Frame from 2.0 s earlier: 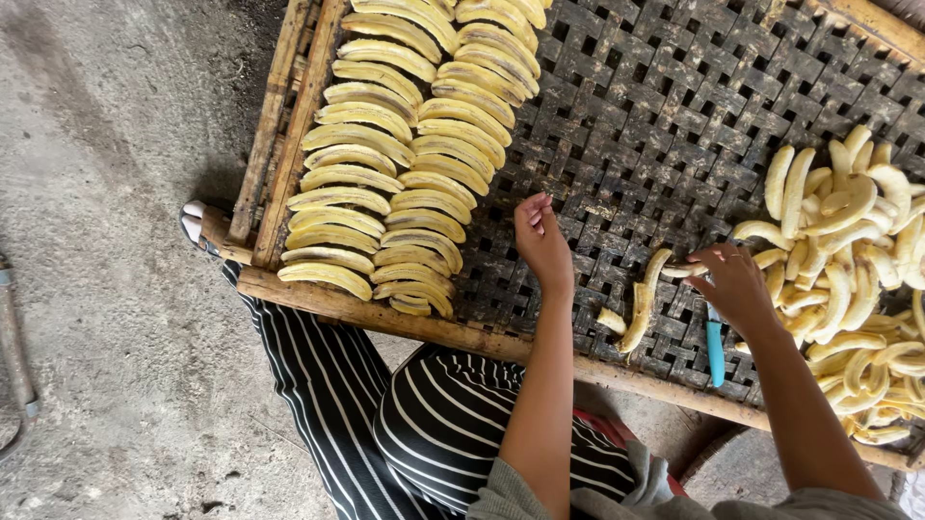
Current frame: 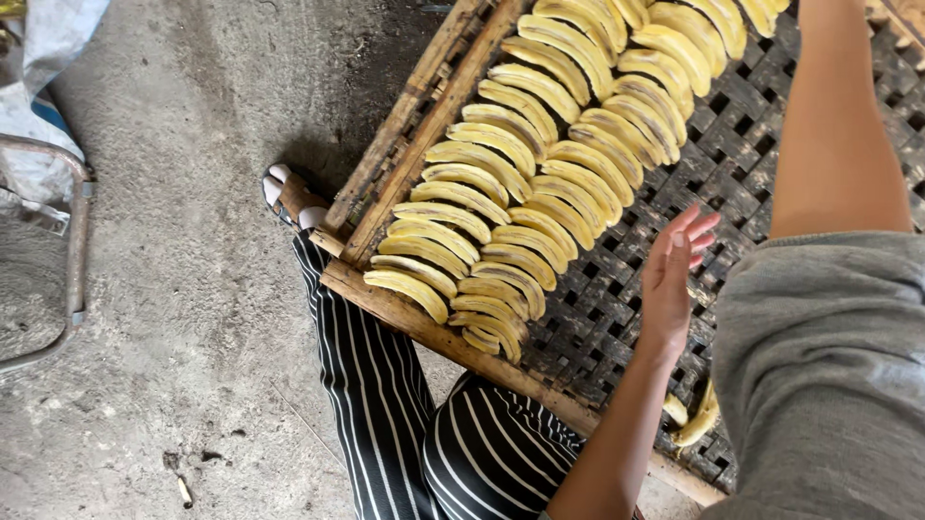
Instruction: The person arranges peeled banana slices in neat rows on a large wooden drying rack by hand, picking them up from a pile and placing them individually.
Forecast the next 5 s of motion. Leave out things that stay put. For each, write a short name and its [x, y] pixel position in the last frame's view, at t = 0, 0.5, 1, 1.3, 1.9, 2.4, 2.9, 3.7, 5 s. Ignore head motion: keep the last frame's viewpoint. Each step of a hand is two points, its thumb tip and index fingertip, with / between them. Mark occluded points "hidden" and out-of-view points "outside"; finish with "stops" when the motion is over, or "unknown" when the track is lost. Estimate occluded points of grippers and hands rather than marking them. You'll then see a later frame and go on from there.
short banana piece: [675, 409] [675, 409] [675, 409] [675, 409] [675, 409] [675, 409] [675, 409] [636, 371] [515, 353]
yellow banana slice: [699, 420] [699, 420] [699, 420] [699, 420] [699, 420] [692, 424] [680, 460] [579, 373] [481, 345]
yellow banana slice: hidden hidden hidden hidden hidden hidden hidden [564, 318] [478, 309]
left hand: [676, 234]/[695, 210] [670, 225]/[686, 208] [658, 228]/[674, 212] [634, 240]/[639, 222] [661, 350]/[651, 320] [596, 340]/[588, 318] [653, 372]/[645, 347] [540, 290]/[559, 277] [443, 293]/[468, 261]

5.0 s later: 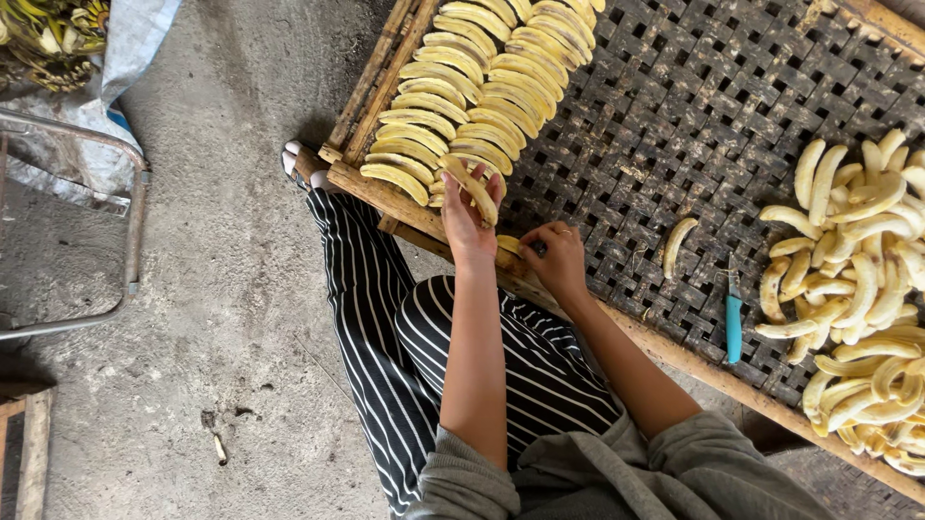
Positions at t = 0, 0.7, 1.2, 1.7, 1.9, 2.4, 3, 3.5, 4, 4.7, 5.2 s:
yellow banana slice: [473, 191] [525, 195] [595, 139] [524, 241] [520, 235] [523, 249] stops
yellow banana slice: [473, 189] [520, 206] [535, 207] [466, 183] [466, 180] [483, 180] [531, 220] [530, 237] stops
thin curved banana slice: [673, 246] [673, 246] [673, 246] [673, 246] [673, 246] [673, 246] [673, 246] [673, 246] [683, 239] [523, 213] [525, 218]
left hand: [444, 176]/[463, 161] [488, 171]/[537, 179] [533, 187]/[548, 191] [462, 172]/[467, 162] [463, 170]/[467, 159] [482, 167]/[491, 159] [500, 184]/[495, 182] [518, 196]/[506, 197] [520, 187]/[509, 180] [482, 167]/[483, 165] [488, 191]/[492, 185]
right hand: [525, 246]/[528, 236] [538, 214]/[521, 213] [592, 115]/[576, 97] [505, 228]/[504, 219] [507, 225]/[511, 216] [524, 213]/[525, 202] [548, 221]/[547, 215] [614, 214]/[613, 209] [672, 231]/[710, 213] [516, 205]/[516, 194] [598, 269]/[598, 258]

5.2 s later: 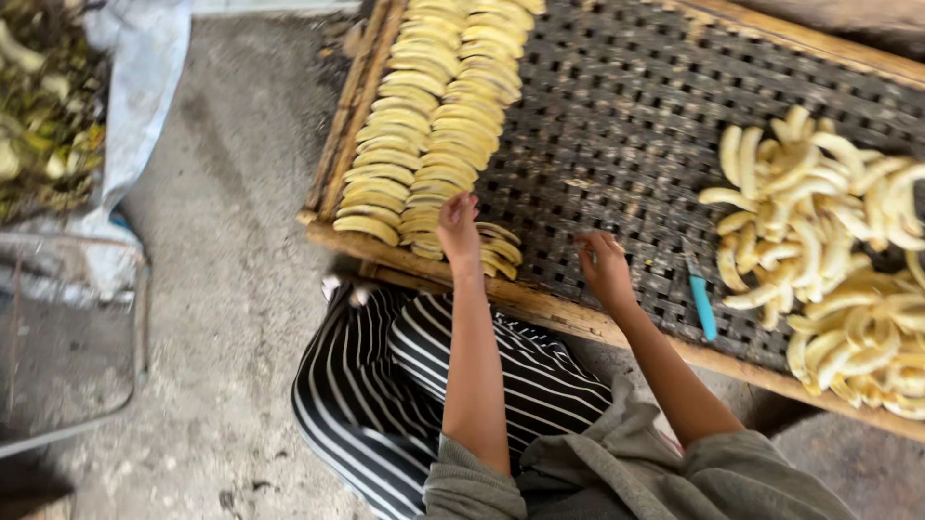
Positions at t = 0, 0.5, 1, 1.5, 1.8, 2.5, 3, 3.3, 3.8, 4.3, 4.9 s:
knife with turquoise handle: [698, 292] [698, 292] [698, 292] [698, 292] [721, 278] [839, 239] [732, 328] [737, 319] [695, 308] [696, 298] [688, 273]
peeled banana: hidden hidden hidden hidden hidden [846, 242] [753, 295] [736, 264] [706, 254] [700, 255] [696, 261]
left hand: [463, 197]/[466, 192] [555, 212]/[558, 206] [648, 242]/[654, 234] [697, 256]/[696, 274] [751, 277]/[731, 260] [721, 258]/[717, 258] [714, 243]/[705, 229] [664, 214]/[680, 202] [632, 213]/[649, 201] [643, 213]/[660, 210] [660, 218]/[674, 220]
right hand: [580, 250]/[578, 240] [660, 320]/[658, 307] outside [747, 333]/[762, 327] [718, 301]/[741, 291] [801, 253]/[821, 268] [733, 304]/[717, 314] [737, 326]/[740, 301] [703, 316]/[703, 286] [703, 305]/[710, 274] [696, 285]/[701, 255]

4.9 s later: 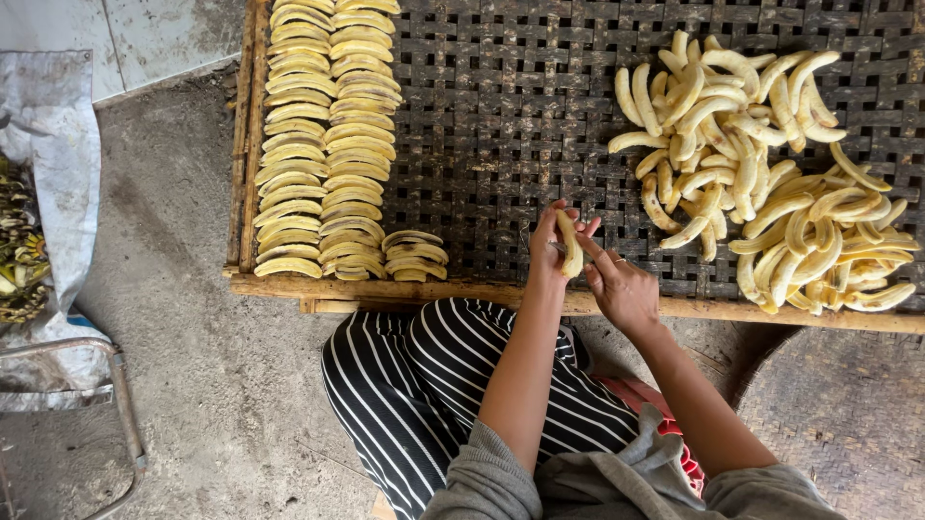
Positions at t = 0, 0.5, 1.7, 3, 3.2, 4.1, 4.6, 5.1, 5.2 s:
knife with turquoise handle: [581, 254] [585, 245] [721, 213] [596, 285] [592, 281] [586, 262] [604, 238] [655, 211] [664, 206]
peeled banana: [571, 244] [575, 259] [586, 281] stops
peeled banana: [691, 228] [691, 228] [679, 237] [561, 234] [562, 233] [579, 239] [598, 256] [589, 258] [576, 244]
left hand: [553, 208]/[564, 206] [574, 219]/[589, 217] [600, 220]/[599, 213] [524, 205]/[538, 190] [525, 203]/[539, 188] [554, 205]/[570, 201] [585, 219]/[600, 216] [584, 212]/[596, 210] [588, 212]/[582, 206]
right hand: [584, 266]/[582, 235] [591, 254]/[587, 228] [696, 218]/[708, 230] [598, 297]/[597, 265] [600, 294]/[596, 261] [597, 264]/[597, 235] [611, 246]/[609, 224] [684, 215]/[712, 202] [695, 215]/[720, 202]

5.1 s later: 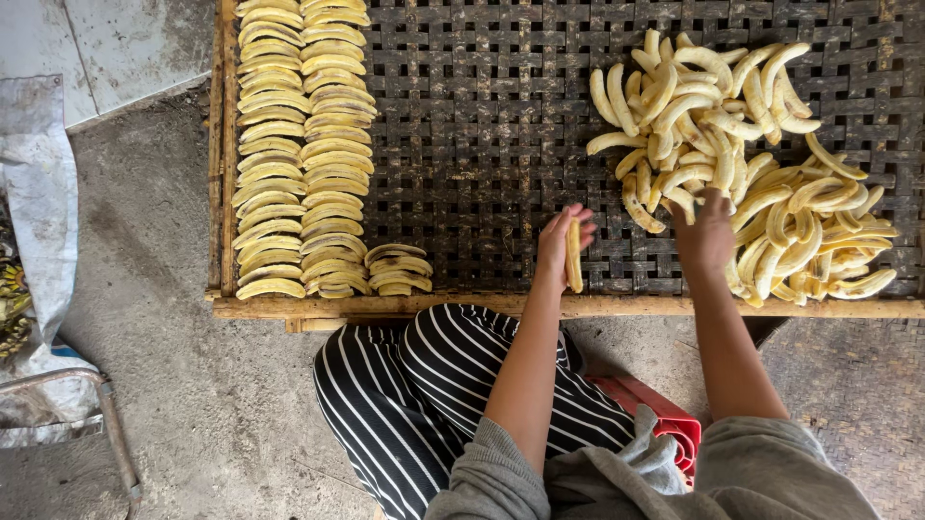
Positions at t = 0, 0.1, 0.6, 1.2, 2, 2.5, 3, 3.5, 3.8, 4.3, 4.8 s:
knife with turquoise handle: [637, 207] [646, 201] [687, 177] [603, 224] [571, 270] [563, 259] [579, 240] [654, 238] [659, 156] [691, 108] [662, 145]
peeled banana: [574, 256] [561, 242] [554, 236] stops
peeled banana: hidden hidden [689, 140] [579, 232] [540, 230] [547, 230] [567, 239] [598, 246] [604, 258] [618, 257] [618, 257]
peeled banana: [662, 91] [662, 91] [662, 91] [662, 91] [662, 91] [662, 91] [662, 91] [662, 91] [662, 91] [659, 88] [643, 127]
left hand: [569, 209]/[581, 206] [573, 209]/[567, 203] [566, 208]/[567, 200] [551, 192]/[571, 170] [509, 202]/[528, 189] [519, 200]/[534, 195] [555, 207]/[564, 206] [585, 223]/[604, 215] [598, 221]/[604, 217] [594, 210]/[598, 208] [567, 204]/[576, 198]
right hand: [668, 207]/[696, 193] [679, 207]/[704, 192] [688, 184]/[674, 170] [587, 229]/[590, 224] [581, 283]/[574, 251] [575, 263]/[571, 233] [583, 246]/[581, 220] [620, 230]/[622, 197] [647, 164]/[674, 134] [658, 102]/[680, 120] [642, 149]/[641, 160]

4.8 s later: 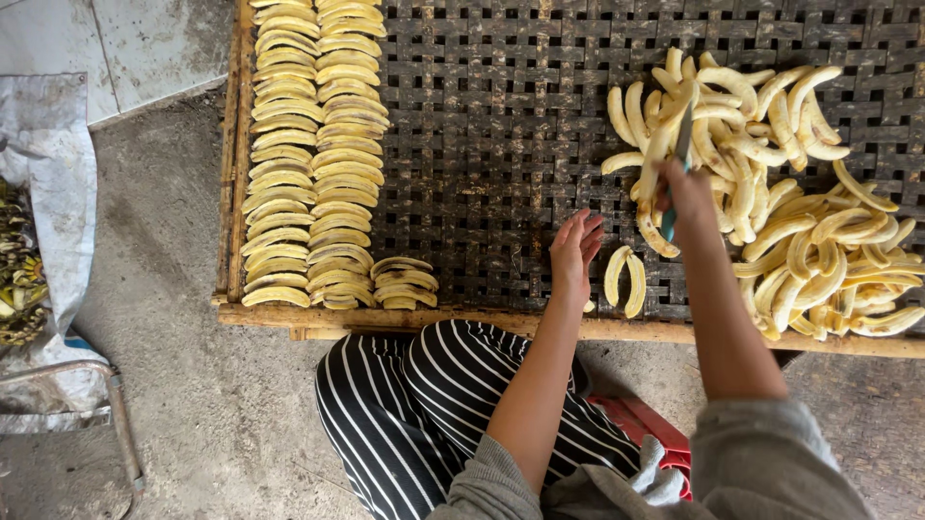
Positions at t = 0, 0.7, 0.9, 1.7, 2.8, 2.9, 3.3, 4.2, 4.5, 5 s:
knife with turquoise handle: [679, 162] [590, 302] [586, 297] [602, 268] [716, 273] [712, 268] [698, 251] [630, 286] [599, 297] [604, 300]
peeled banana: [661, 149] [557, 261] [560, 260] [585, 270] [619, 291] [624, 291] [608, 274] stops
peeled banana: hidden [703, 232] [703, 232] [703, 232] [703, 232] [703, 232] [701, 225] [573, 264] [549, 262] [547, 265]
left hand: [577, 218]/[587, 211] [522, 217]/[540, 194] [529, 216]/[549, 199] [562, 224]/[579, 223] [615, 250]/[623, 248] [623, 250]/[620, 247] [618, 245]/[621, 242] [553, 222]/[571, 224] [521, 227]/[541, 227] [518, 226]/[537, 226]
right hand: [658, 165]/[656, 176] [596, 310]/[601, 277] [595, 309]/[594, 277] [604, 276]/[604, 251] [678, 253]/[699, 233] [689, 253]/[720, 243] [687, 261]/[711, 268] [621, 293]/[617, 272] [609, 312]/[606, 280] [605, 308]/[603, 277]

